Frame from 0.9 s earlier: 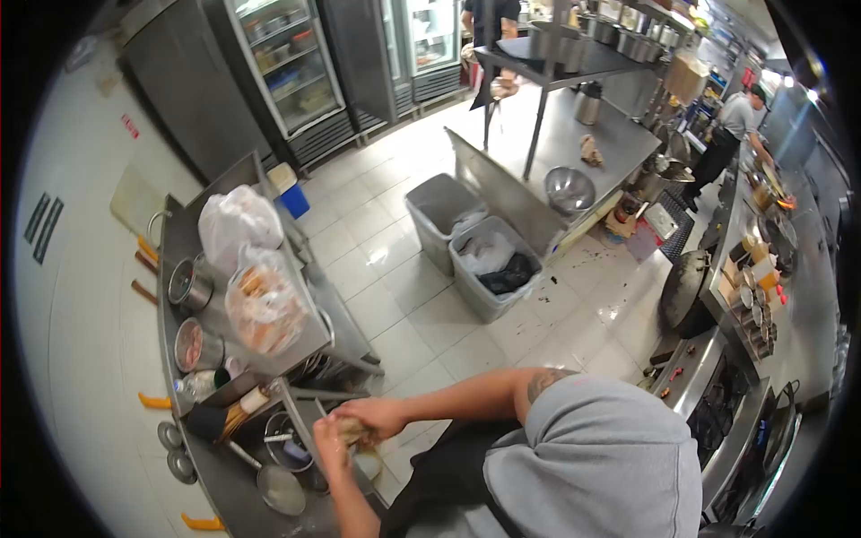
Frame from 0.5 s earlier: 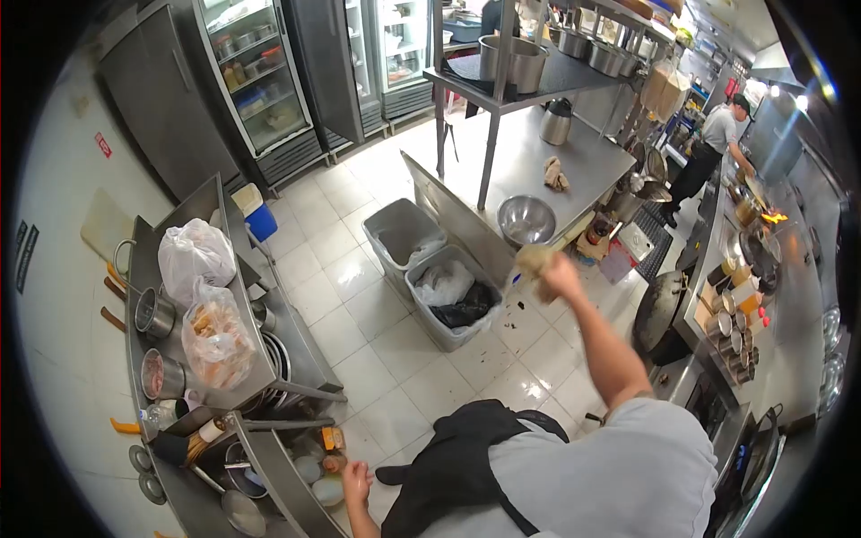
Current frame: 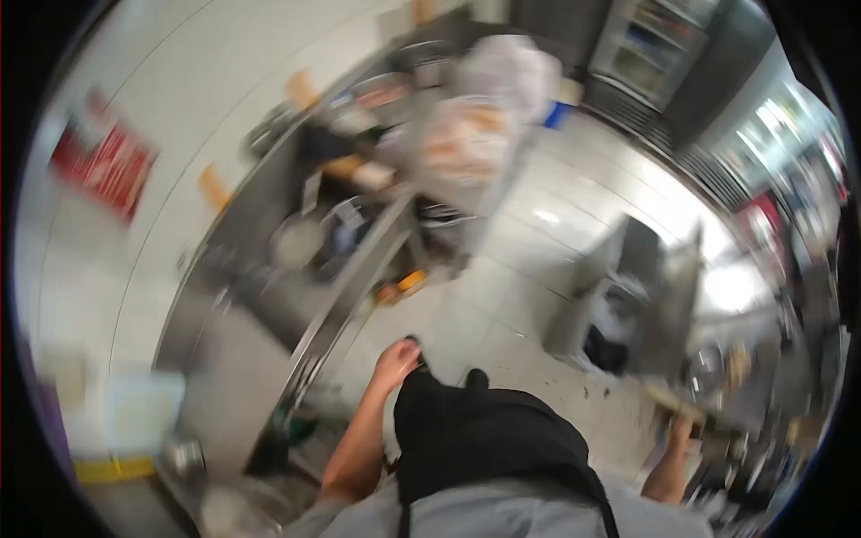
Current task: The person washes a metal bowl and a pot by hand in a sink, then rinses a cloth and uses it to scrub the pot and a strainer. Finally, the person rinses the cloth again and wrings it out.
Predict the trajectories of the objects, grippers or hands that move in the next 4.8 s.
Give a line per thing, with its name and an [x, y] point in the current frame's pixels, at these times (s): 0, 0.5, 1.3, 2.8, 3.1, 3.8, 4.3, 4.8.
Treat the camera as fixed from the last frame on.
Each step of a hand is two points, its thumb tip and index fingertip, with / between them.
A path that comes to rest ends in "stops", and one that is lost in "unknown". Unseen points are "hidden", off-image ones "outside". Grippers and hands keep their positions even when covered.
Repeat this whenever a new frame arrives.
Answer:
white cloth: [297, 242] [287, 231] [273, 231] [236, 254] [236, 254] [227, 265] [240, 269] [239, 264]
left hand: [414, 349]/[412, 350] [302, 242]/[291, 234] [256, 233]/[262, 223] [224, 256]/[232, 251] [210, 250]/[218, 243] [225, 263]/[233, 257] [223, 265]/[231, 261] [213, 261]/[217, 257]
right hand: [681, 409]/[676, 409] [601, 346]/[599, 343] [348, 267]/[357, 263] [218, 238]/[222, 241] [233, 231]/[235, 239] [219, 243]/[221, 251] [229, 246]/[231, 254] [228, 247]/[234, 248]

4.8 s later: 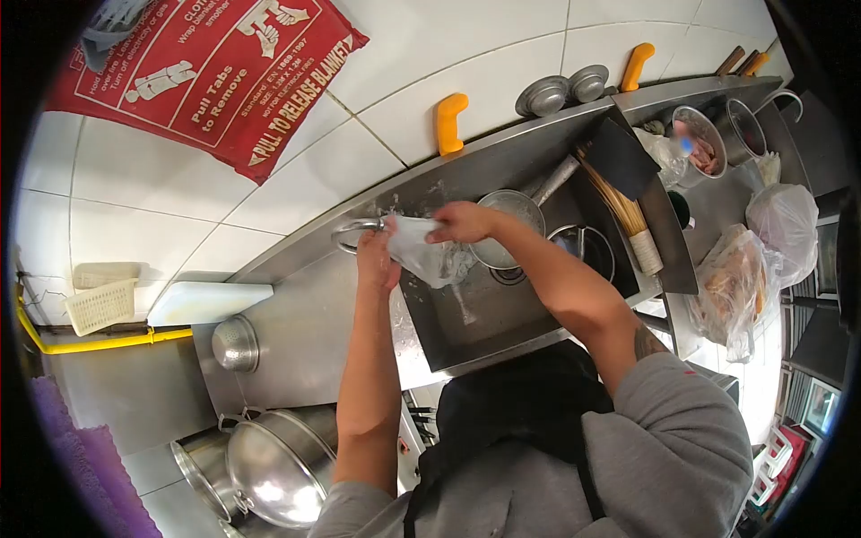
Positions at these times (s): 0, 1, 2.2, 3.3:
white cloth: [426, 252] [441, 254] [437, 215] [429, 246]
left hand: [388, 227]/[395, 221] [414, 219]/[422, 222] [419, 214]/[432, 210] [406, 211]/[413, 212]
right hand: [424, 230]/[430, 229] [420, 227]/[426, 211] [416, 213]/[422, 218] [428, 226]/[431, 222]

